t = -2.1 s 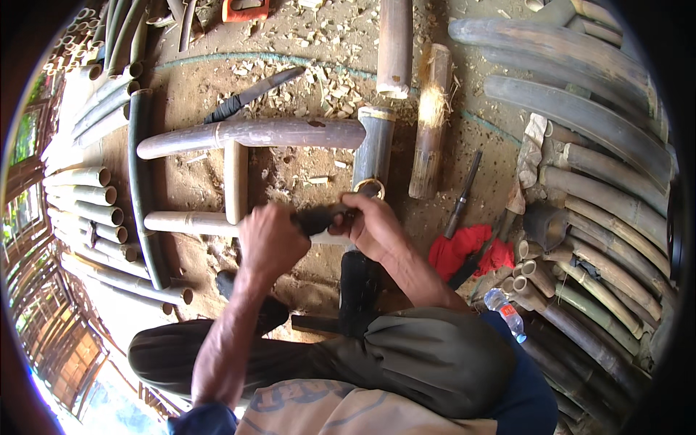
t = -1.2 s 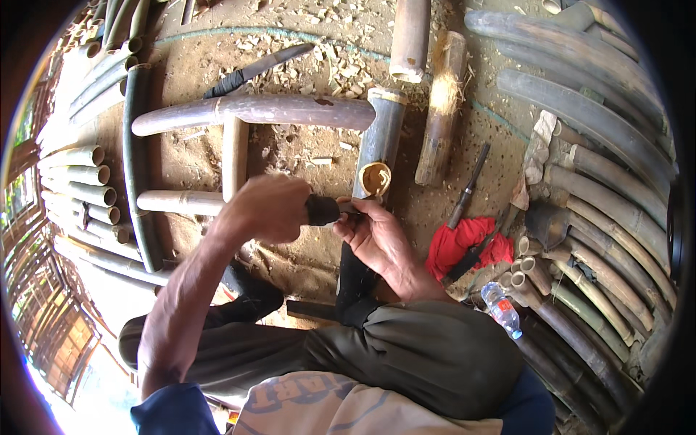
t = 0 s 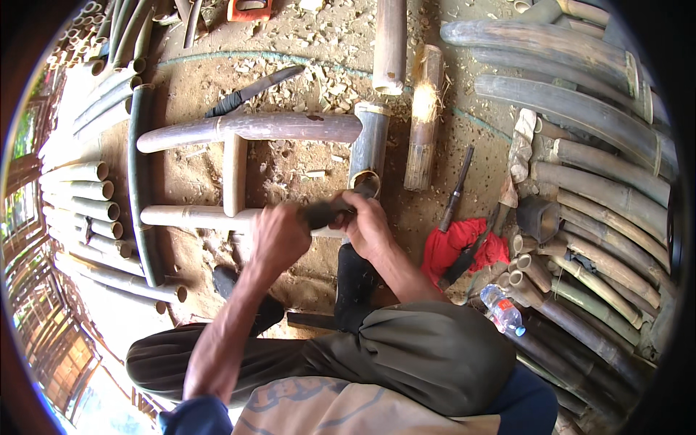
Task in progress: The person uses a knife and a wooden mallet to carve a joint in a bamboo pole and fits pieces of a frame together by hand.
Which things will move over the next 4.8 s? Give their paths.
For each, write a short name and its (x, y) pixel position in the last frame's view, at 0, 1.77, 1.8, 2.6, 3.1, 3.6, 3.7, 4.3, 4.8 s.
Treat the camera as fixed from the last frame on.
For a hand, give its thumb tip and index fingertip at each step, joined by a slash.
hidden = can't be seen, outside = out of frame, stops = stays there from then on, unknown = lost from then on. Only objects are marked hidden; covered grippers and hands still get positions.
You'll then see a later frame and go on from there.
curved carving knife with black-wrapped wooden handle: (323, 213) (411, 197) (407, 194) (402, 208) (406, 217) (394, 239) (375, 236) (358, 234) (319, 224)
left hand: (307, 222)/(301, 222) (430, 220)/(457, 199) (432, 217)/(458, 193) (432, 216)/(438, 148) (399, 226)/(423, 183) (394, 244)/(413, 222) (378, 240)/(398, 225) (354, 253)/(361, 202) (291, 223)/(292, 216)
right hand: (346, 192)/(337, 197) (426, 183)/(427, 181) (428, 185)/(429, 182) (428, 208)/(421, 190) (391, 218)/(385, 203) (385, 226)/(383, 215) (379, 226)/(376, 213) (364, 204)/(354, 210) (349, 209)/(331, 209)

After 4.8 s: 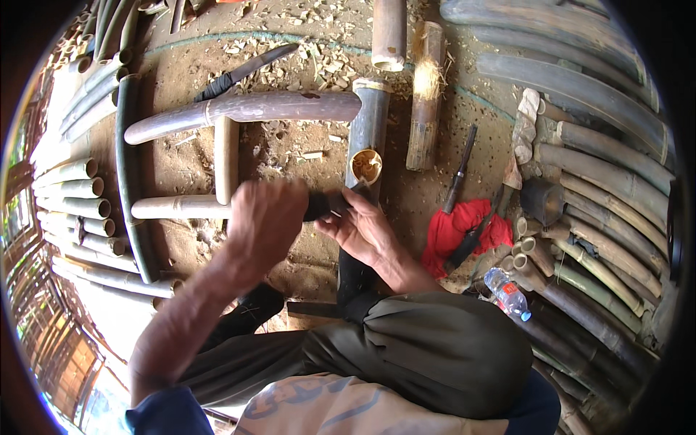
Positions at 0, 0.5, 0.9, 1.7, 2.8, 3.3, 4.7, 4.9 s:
curved carving knife with black-wrapped wooden handle: (320, 206) (322, 220) (330, 211) (372, 231) (400, 207) (421, 120) (425, 133) (420, 128)
left hand: (290, 205)/(291, 198) (318, 256)/(311, 237) (305, 228)/(301, 218) (373, 267)/(354, 248) (420, 234)/(451, 216) (406, 150)/(397, 95) (412, 146)/(418, 92) (410, 153)/(407, 92)
right hand: (351, 189)/(333, 190) (347, 188)/(337, 204) (356, 190)/(342, 196) (374, 195)/(366, 213) (393, 217)/(394, 204) (397, 135)/(397, 136) (403, 139)/(403, 128) (398, 139)/(395, 133)

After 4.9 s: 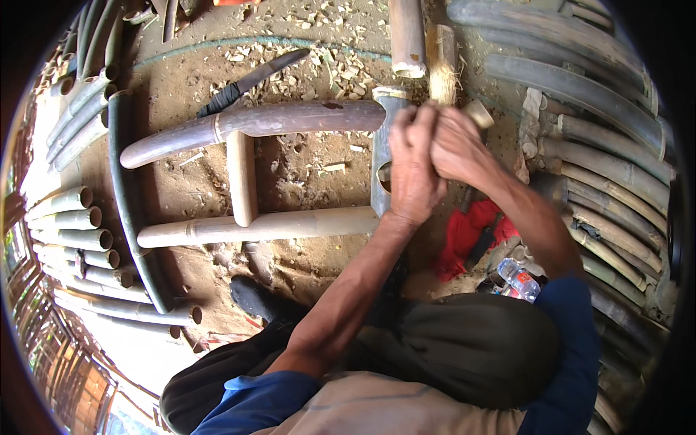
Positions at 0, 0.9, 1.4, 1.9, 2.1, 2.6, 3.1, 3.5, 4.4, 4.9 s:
curved carving knife with black-wrapped wooden handle: (444, 137) (427, 195) (432, 207) (405, 229) (438, 209) (430, 222) (390, 241) (358, 199) (358, 218) (377, 250)
left hand: (435, 162)/(436, 105) (458, 212)/(467, 146) (433, 219)/(452, 178) (408, 242)/(431, 227) (439, 223)/(454, 183) (432, 228)/(444, 208) (366, 283)/(361, 231) (331, 183)/(324, 188) (325, 230)/(326, 220) (371, 280)/(352, 260)
right hand: (419, 147)/(416, 141) (442, 209)/(428, 185) (423, 216)/(410, 193) (406, 226)/(399, 203) (425, 212)/(418, 191) (405, 219)/(401, 201) (405, 213)/(389, 221) (374, 186)/(357, 192) (375, 201)/(358, 208) (381, 217)/(373, 229)

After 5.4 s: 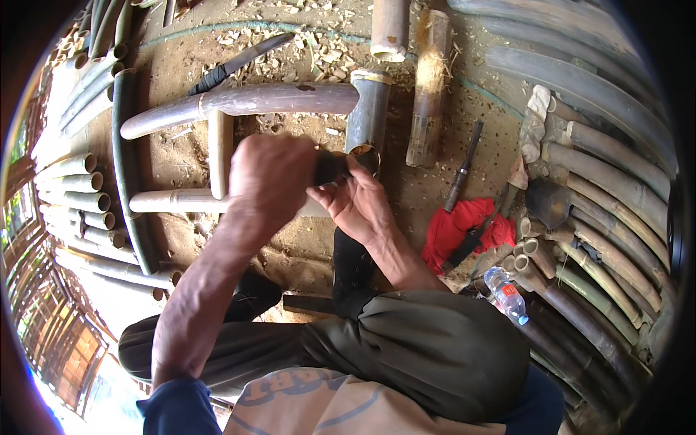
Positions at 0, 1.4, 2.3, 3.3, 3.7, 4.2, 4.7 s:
curved carving knife with black-wrapped wooden handle: (329, 167) (420, 173) (405, 207) (402, 216) (334, 236) (321, 204) (342, 230)
left hand: (293, 168)/(295, 167) (435, 195)/(465, 166) (420, 220)/(450, 176) (397, 225)/(423, 199) (309, 263)/(307, 231) (283, 214)/(283, 204) (319, 260)/(311, 245)
right hand: (354, 157)/(333, 157) (429, 168)/(436, 155) (413, 209)/(407, 186) (389, 198)/(383, 182) (369, 208)/(349, 214) (355, 187)/(331, 192) (366, 191)/(352, 210)

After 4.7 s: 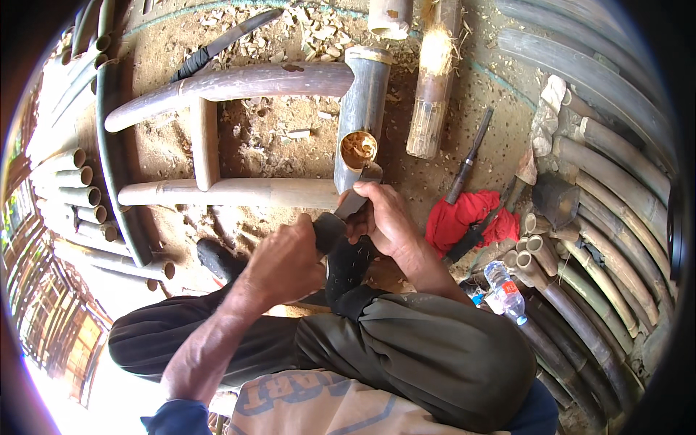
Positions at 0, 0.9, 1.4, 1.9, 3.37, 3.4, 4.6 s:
curved carving knife with black-wrapped wooden handle: (334, 225) (306, 194) (352, 166) (318, 153) (378, 229) (374, 231) (409, 169)
left hand: (308, 257)/(300, 240) (291, 222)/(279, 211) (314, 162)/(313, 159) (276, 161)/(275, 158) (383, 265)/(360, 243) (378, 268)/(358, 244) (428, 186)/(480, 161)
right hand: (361, 183)/(345, 202) (324, 161)/(321, 172) (367, 148)/(356, 150) (348, 139)/(336, 144) (369, 185)/(368, 210) (370, 185)/(367, 210) (427, 174)/(433, 155)

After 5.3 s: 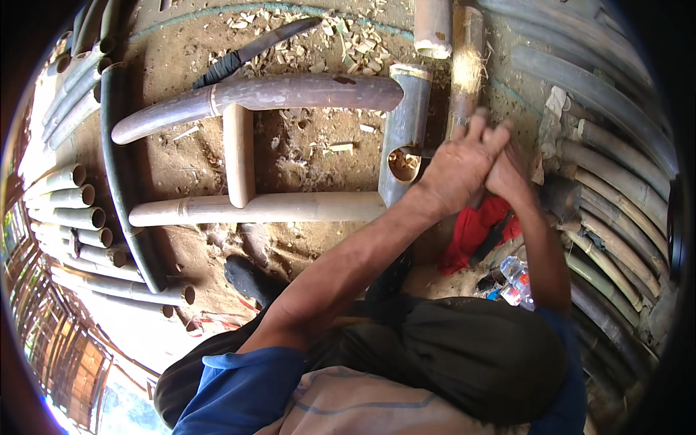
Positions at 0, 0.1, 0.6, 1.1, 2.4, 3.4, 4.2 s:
curved carving knife with black-wrapped wooden handle: (446, 156) (452, 151) (442, 183) (421, 215) (416, 223) (458, 143) hidden
slim metal chisel: (494, 164) (494, 164) (494, 164) (494, 164) (494, 164) (485, 151) (429, 208)
left hand: (470, 170)/(507, 121) (467, 163)/(492, 101) (471, 202)/(489, 144) (432, 224)/(469, 194) (403, 241)/(449, 223) (409, 229)/(408, 200) (427, 169)/(442, 146)
right hand: (467, 146)/(472, 133) (461, 138)/(463, 125) (457, 197)/(444, 178) (411, 216)/(406, 194) (400, 217)/(401, 209) (475, 169)/(482, 172) (480, 136)/(482, 143)

